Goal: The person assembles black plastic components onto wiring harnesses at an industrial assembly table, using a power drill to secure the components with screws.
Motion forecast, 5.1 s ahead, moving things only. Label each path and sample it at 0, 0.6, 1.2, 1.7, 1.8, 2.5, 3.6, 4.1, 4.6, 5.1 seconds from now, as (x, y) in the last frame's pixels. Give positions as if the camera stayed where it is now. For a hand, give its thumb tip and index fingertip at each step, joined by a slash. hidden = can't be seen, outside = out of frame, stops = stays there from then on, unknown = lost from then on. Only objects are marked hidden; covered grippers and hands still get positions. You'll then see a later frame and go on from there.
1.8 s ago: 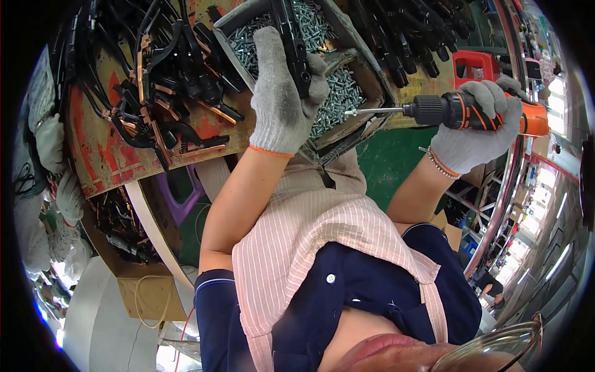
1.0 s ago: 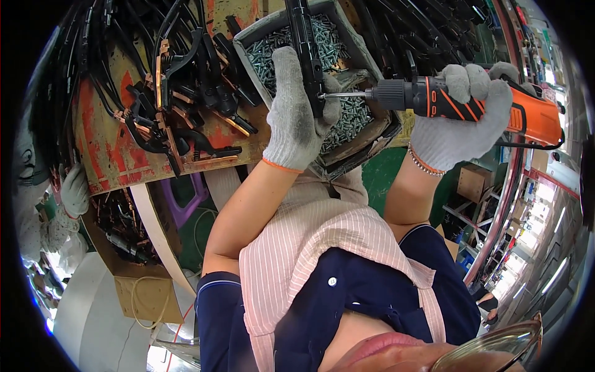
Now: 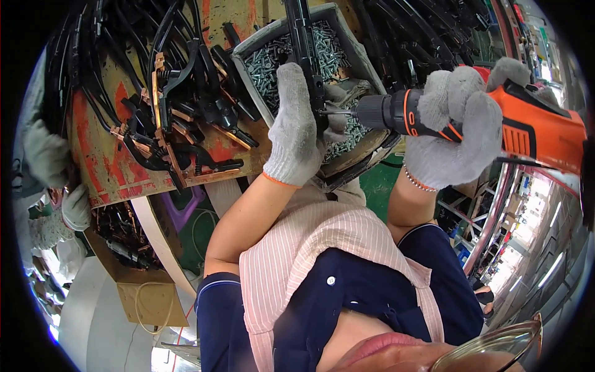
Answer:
orange and black power drill: (474, 119) (458, 92) (479, 95) (477, 98) (473, 96) (472, 95) (480, 73) (501, 177) (494, 162) (323, 71)
black plastic clamp handle with cable: (305, 58) (298, 58) (300, 52) (302, 50) (302, 50) (305, 50) (304, 49) (340, 31) hidden hidden
left hand: (285, 64)/(330, 93) (273, 75)/(326, 109) (348, 105)/(302, 80) (349, 100)/(298, 72) (349, 100)/(298, 72) (349, 97)/(298, 74) (347, 99)/(302, 72) (392, 86)/(339, 45) (390, 141)/(380, 93) (164, 122)/(148, 100)
right hand: (475, 102)/(504, 67) (480, 97)/(452, 54) (497, 89)/(515, 85) (515, 97)/(526, 75) (512, 94)/(523, 71) (500, 83)/(516, 61) (450, 57)/(453, 39) (518, 174)/(523, 162) (505, 153)/(517, 146) (308, 73)/(326, 17)

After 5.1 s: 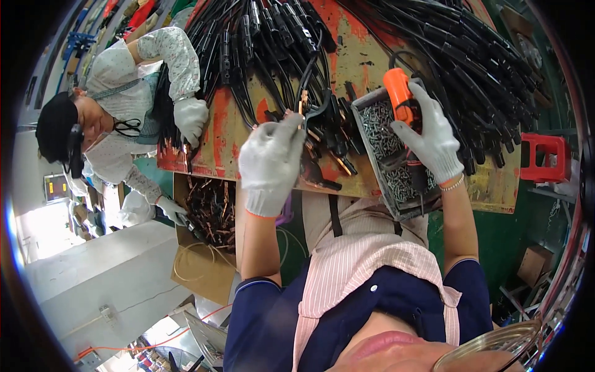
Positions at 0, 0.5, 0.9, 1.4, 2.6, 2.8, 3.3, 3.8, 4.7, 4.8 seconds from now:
orange and black power drill: (409, 126) (408, 101) (408, 101) (408, 101) (408, 101) (408, 101) (408, 101) (444, 131) (501, 196) (506, 208)
black plastic clamp handle with cable: hidden hidden hidden (303, 25) (349, 82) (358, 98) (349, 96) (374, 83) (391, 117) (396, 121)
left hand: (302, 131)/(295, 114) (296, 163)/(288, 152) (286, 165)/(278, 159) (284, 134)/(276, 135) (322, 100)/(300, 73) (331, 98)/(312, 70) (326, 94)/(313, 66) (392, 118)/(364, 91) (394, 139)/(401, 140) (407, 143)/(410, 142)
right hand: (401, 126)/(415, 86) (386, 63)/(385, 27) (319, 23)/(323, 11) (315, 17)/(321, 22) (326, 45)/(330, 49) (342, 42)/(342, 46) (331, 31)/(330, 38) (375, 19)/(375, 21) (525, 196)/(517, 160) (550, 236)/(569, 206)

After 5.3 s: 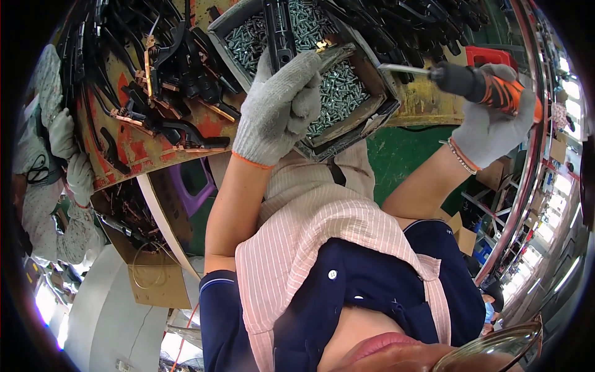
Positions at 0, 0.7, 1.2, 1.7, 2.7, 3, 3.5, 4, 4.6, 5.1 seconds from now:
orange and black power drill: (485, 90) (456, 98) (446, 89) (450, 91) (441, 70) (460, 86) (464, 93) (458, 65) (479, 52) (437, 36)
black plastic clamp handle with cable: (280, 35) (280, 33) (282, 32) (285, 40) (286, 33) (287, 30) (285, 31) (285, 31) (268, 24) (274, 25)
left hand: (308, 54)/(319, 71) (299, 47)/(314, 67) (285, 44)/(305, 68) (267, 39)/(314, 76) (254, 44)/(317, 72) (262, 39)/(323, 73) (267, 40)/(323, 76) (260, 48)/(304, 54) (288, 62)/(300, 65) (319, 81)/(291, 62)
right hand: (535, 108)/(522, 80) (478, 89)/(481, 63) (455, 76)/(449, 63) (478, 77)/(479, 61) (482, 52)/(475, 42) (508, 83)/(505, 62) (514, 98)/(519, 53) (464, 50)/(495, 6) (482, 40)/(506, 30) (430, 25)/(429, 20)

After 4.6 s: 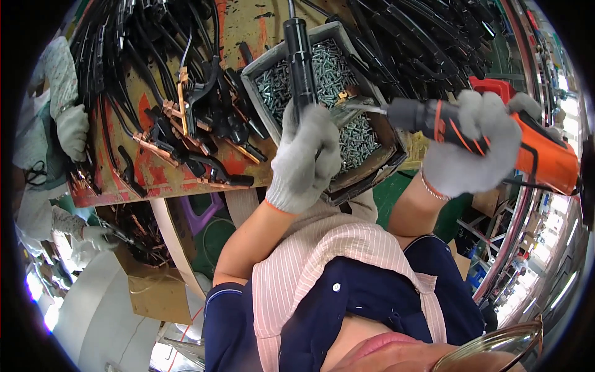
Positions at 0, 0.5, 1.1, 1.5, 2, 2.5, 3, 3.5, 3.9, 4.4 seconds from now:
orange and black power drill: (479, 133) (447, 104) (484, 125) (465, 127) (477, 133) (465, 120) (463, 111) (494, 166) (495, 183) (486, 148)
black plastic clamp handle with cable: (300, 74) (304, 74) (314, 75) (312, 74) (314, 75) (313, 74) (318, 70) (319, 79) (399, 31) (408, 53)
left hand: (314, 113)/(323, 114) (341, 134)/(313, 108) (352, 125)/(315, 98) (350, 125)/(316, 96) (350, 124)/(312, 97) (354, 123)/(316, 98) (357, 121)/(321, 95) (357, 121)/(328, 90) (457, 81)/(399, 50) (374, 98)/(363, 74)
right hand: (484, 113)/(506, 108) (441, 87)/(441, 80) (521, 121)/(527, 104) (493, 112)/(499, 100) (499, 122)/(519, 80) (484, 108)/(521, 69) (459, 85)/(489, 48) (504, 155)/(496, 152) (514, 175)/(518, 169) (503, 135)/(514, 116)

